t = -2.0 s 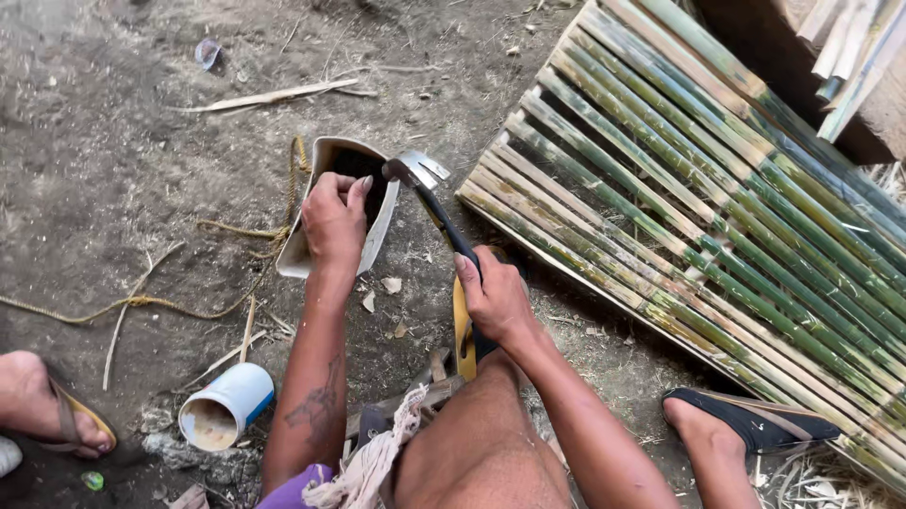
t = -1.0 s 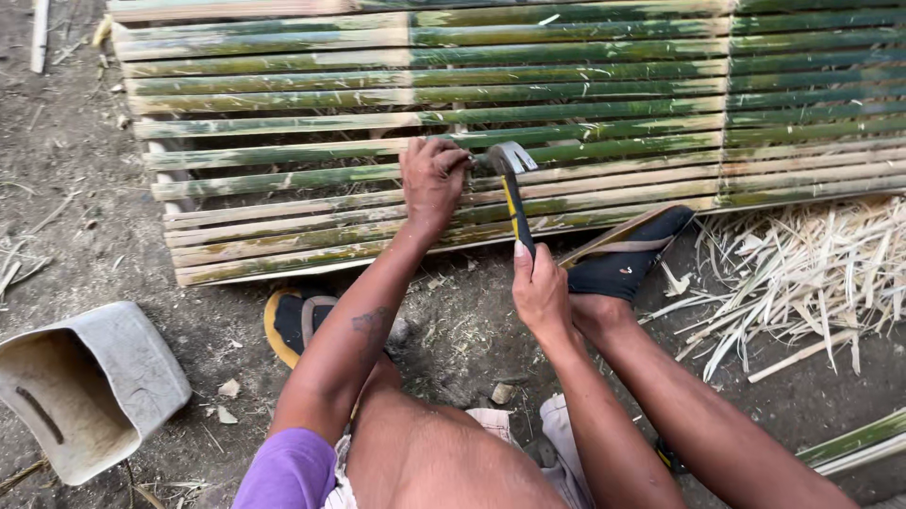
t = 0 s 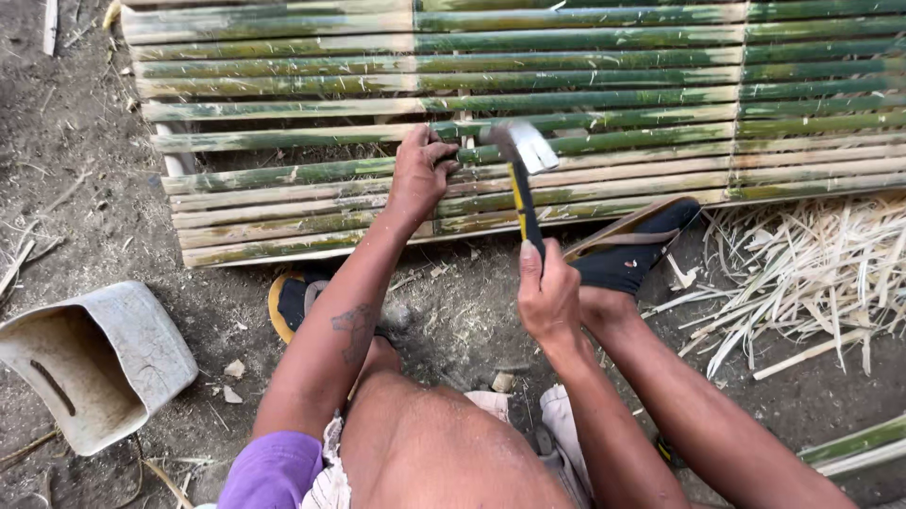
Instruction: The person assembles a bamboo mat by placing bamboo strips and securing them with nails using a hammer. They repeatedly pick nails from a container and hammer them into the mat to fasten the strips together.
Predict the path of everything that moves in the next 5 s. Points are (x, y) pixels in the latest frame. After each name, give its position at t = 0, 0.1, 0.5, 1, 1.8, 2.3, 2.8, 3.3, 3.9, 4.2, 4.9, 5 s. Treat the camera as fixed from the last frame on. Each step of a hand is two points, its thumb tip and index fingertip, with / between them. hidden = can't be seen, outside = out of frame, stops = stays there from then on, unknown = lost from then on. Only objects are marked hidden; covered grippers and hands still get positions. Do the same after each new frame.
claw hammer with black and yellow handle: (522, 194) (540, 191) (531, 184) (509, 174) (167, 312) (213, 258) (280, 190) (245, 189) (258, 189) (226, 184) (244, 185) (227, 211)
green bamboo strip: (552, 146) (554, 148) (557, 146) (553, 148) (362, 180) (362, 180) (362, 180) (362, 180) (470, 157) (495, 149) (550, 141) (550, 141)
left hand: (456, 165)/(455, 147) (456, 164)/(455, 147) (457, 160)/(458, 147) (462, 147)/(459, 136) (170, 309)/(168, 301) (107, 316)/(103, 313) (194, 170)/(191, 165) (220, 169)/(216, 157) (243, 165)/(229, 170) (243, 166)/(212, 162) (181, 295)/(170, 290) (174, 301)/(169, 294)
right hand: (529, 247)/(531, 263) (541, 262)/(538, 275) (533, 241)/(532, 245) (517, 224)/(526, 236) (210, 327)/(247, 319) (249, 289)/(285, 294) (303, 226)/(336, 237) (265, 244)/(295, 251) (287, 246)/(310, 257) (261, 229)/(287, 233) (278, 228)/(305, 230) (261, 249)/(290, 251)

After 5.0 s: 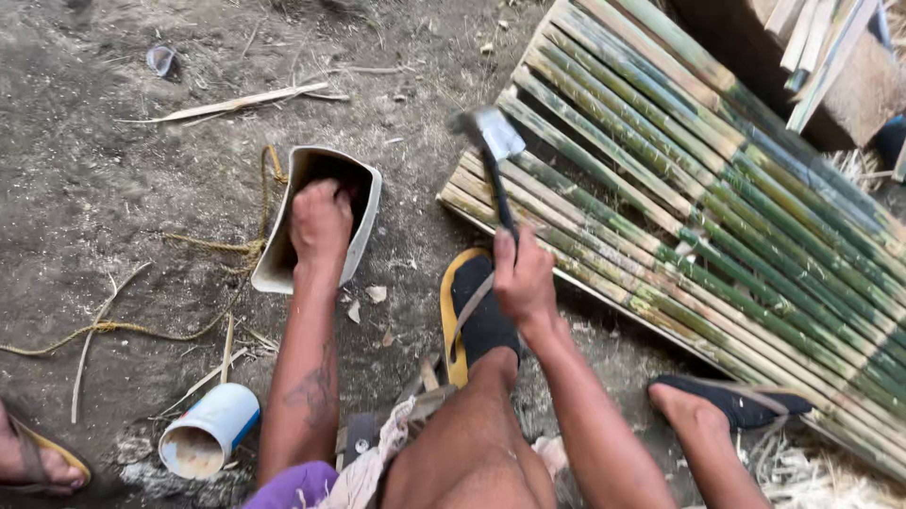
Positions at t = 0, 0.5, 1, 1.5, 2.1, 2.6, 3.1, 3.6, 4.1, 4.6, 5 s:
claw hammer with black and yellow handle: (494, 181) (447, 225) (681, 294) (726, 317) (686, 299) (713, 327) (709, 292) (683, 288) (447, 219) (415, 236) (531, 164)
green bamboo strip with a pale end: (736, 264) (736, 264) (736, 264) (736, 264) (728, 286) (729, 287) (745, 290) (758, 293) (733, 269) stops
left hand: (346, 200)/(344, 190) (336, 185)/(330, 187) (657, 236)/(663, 230) (667, 242)/(670, 239) (633, 236)/(646, 223) (635, 235)/(639, 225) (644, 235)/(649, 227) (627, 248)/(661, 226) (324, 178)/(318, 162) (332, 197)/(330, 196) (476, 120)/(485, 100)
right hand: (502, 230)/(508, 242) (467, 271)/(472, 284) (661, 328)/(651, 338) (703, 359)/(685, 359) (672, 333)/(657, 342) (691, 349)/(668, 352) (680, 331)/(661, 339) (665, 322)/(655, 330) (461, 257)/(467, 265) (439, 271)/(448, 277) (531, 212)/(532, 231)

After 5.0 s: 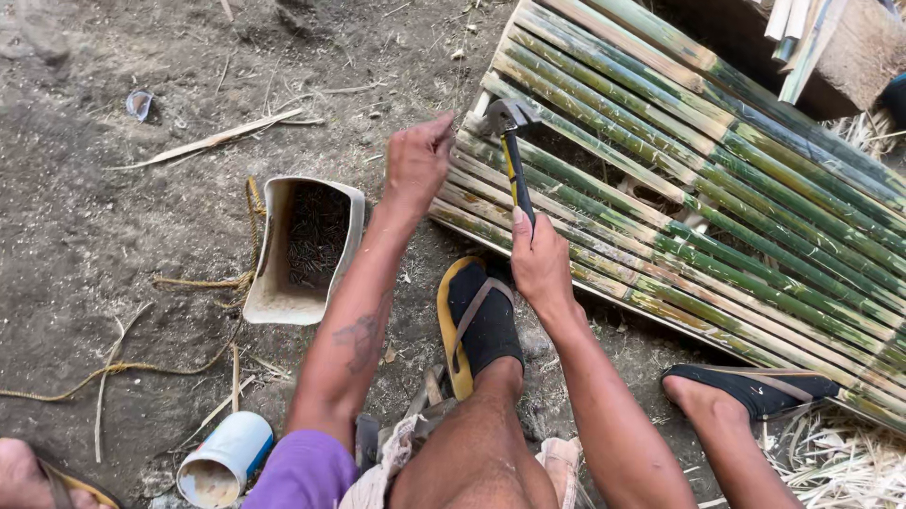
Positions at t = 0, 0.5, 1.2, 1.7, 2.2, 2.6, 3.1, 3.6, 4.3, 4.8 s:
claw hammer with black and yellow handle: (514, 165) (530, 167) (572, 193) (544, 176) (456, 183) (441, 241) (714, 266) (728, 274) (702, 275) (717, 288)
thin pale green bamboo strip: (752, 226) (752, 226) (752, 226) (752, 226) (752, 226) (752, 226) (752, 226) (748, 253) (761, 258) (752, 258)
small metal nail: (454, 106) (477, 120) hidden hidden hidden hidden hidden hidden hidden hidden
small metal nail: hidden hidden hidden hidden hidden hidden (658, 203) (681, 213) hidden hidden
left hand: (453, 128)/(460, 106) (473, 121)/(479, 117) (530, 185)/(533, 144) (499, 181)/(509, 149) (332, 210)/(329, 201) (325, 205)/(316, 202) (647, 205)/(653, 195) (676, 216)/(677, 212) (648, 208)/(658, 197) (650, 211)/(648, 205)
right hand: (519, 214)/(523, 232) (529, 225)/(524, 241) (554, 255)/(544, 259) (525, 217)/(524, 217) (471, 229)/(477, 240) (459, 278)/(468, 287) (691, 308)/(669, 323) (711, 324)/(691, 339) (692, 317)/(676, 328) (697, 314)/(679, 323)

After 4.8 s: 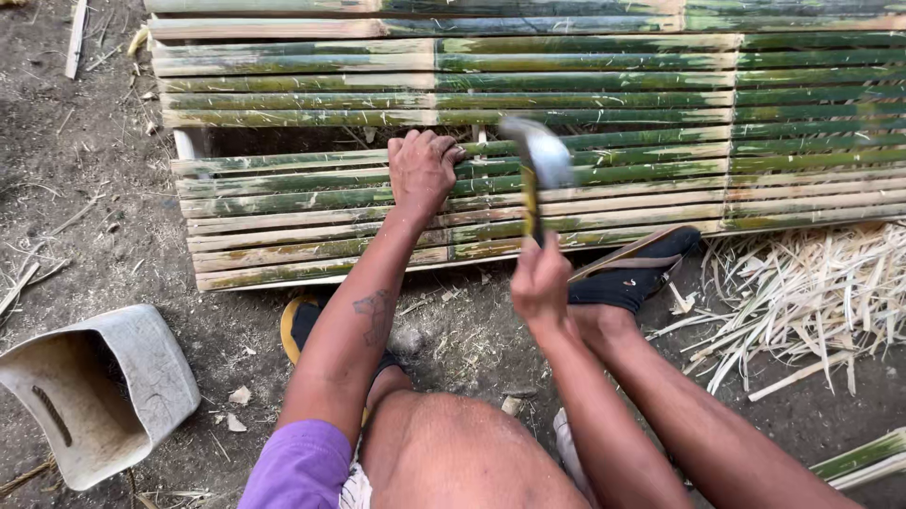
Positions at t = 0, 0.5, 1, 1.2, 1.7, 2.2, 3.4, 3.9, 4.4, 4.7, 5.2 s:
claw hammer with black and yellow handle: (532, 194) (527, 184) (322, 250) (211, 321) (198, 326) (258, 232) (269, 174) (231, 153) (287, 168) (219, 248) (249, 299)
thin pale green bamboo strip: (559, 144) (559, 141) (504, 131) (504, 131) (504, 131) (504, 131) (530, 128) (539, 129) (551, 137) stops
left hand: (456, 151)/(453, 145) (459, 149)/(458, 142) (188, 270)/(165, 256) (134, 331)/(116, 327) (188, 327)/(175, 318) (148, 258)/(140, 250) (309, 177)/(292, 138) (320, 176)/(296, 132) (145, 325)/(142, 315) (176, 316)/(168, 315) (131, 317)/(118, 318)
right hand: (523, 229)/(525, 243) (521, 224)/(524, 231) (354, 286)/(375, 294) (252, 339)/(284, 336) (233, 346)/(267, 339) (287, 269)/(318, 283) (297, 222)/(324, 237) (267, 209)/(294, 221) (302, 215)/(319, 223) (259, 285)/(293, 290) (286, 327)/(314, 329)

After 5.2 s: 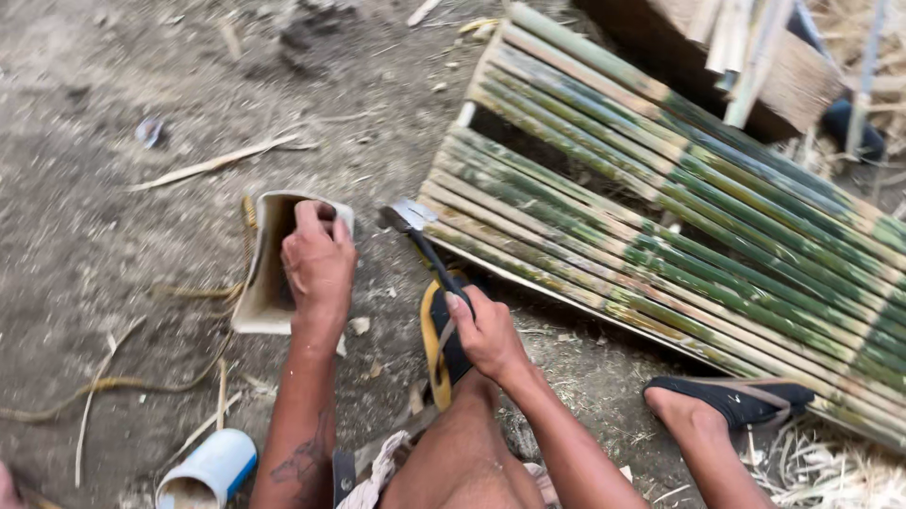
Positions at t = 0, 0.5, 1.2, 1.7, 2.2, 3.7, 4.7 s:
claw hammer with black and yellow handle: (432, 257) (687, 269) (689, 271) (690, 272) (681, 291) (663, 258) (414, 252)
olive green bamboo strip: (729, 226) (729, 226) (744, 256) (745, 256) (744, 261) (742, 256) (708, 223)
left hand: (341, 220)/(329, 215) (647, 215)/(654, 208) (661, 223)/(665, 218) (653, 222)/(657, 217) (643, 223)/(628, 209) (630, 221)/(637, 200) (325, 218)/(321, 220)
right hand: (454, 296)/(461, 309) (667, 312)/(662, 317) (685, 310)/(668, 320) (676, 310)/(667, 322) (671, 327)/(660, 340) (646, 300)/(637, 311) (431, 288)/(440, 299)

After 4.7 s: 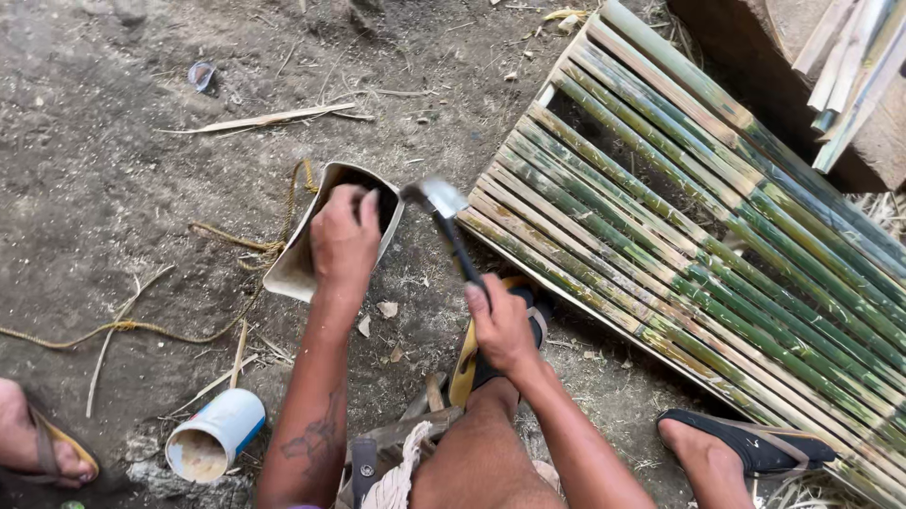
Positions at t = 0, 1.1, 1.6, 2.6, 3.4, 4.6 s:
claw hammer with black and yellow handle: (457, 245) (590, 161) (588, 132) (431, 240) (585, 258) (752, 291)
olive green bamboo strip: (769, 269) (769, 269) (772, 278) (776, 292) stops
left hand: (372, 195)/(366, 196) (537, 121)/(535, 95) (565, 188)/(574, 154) (366, 221)/(353, 208) (539, 197)/(527, 189) (719, 241)/(719, 234)
right hand: (470, 285)/(475, 297) (585, 216)/(575, 234) (581, 188)/(583, 199) (449, 286)/(461, 296) (586, 302)/(574, 307) (728, 328)/(711, 336)

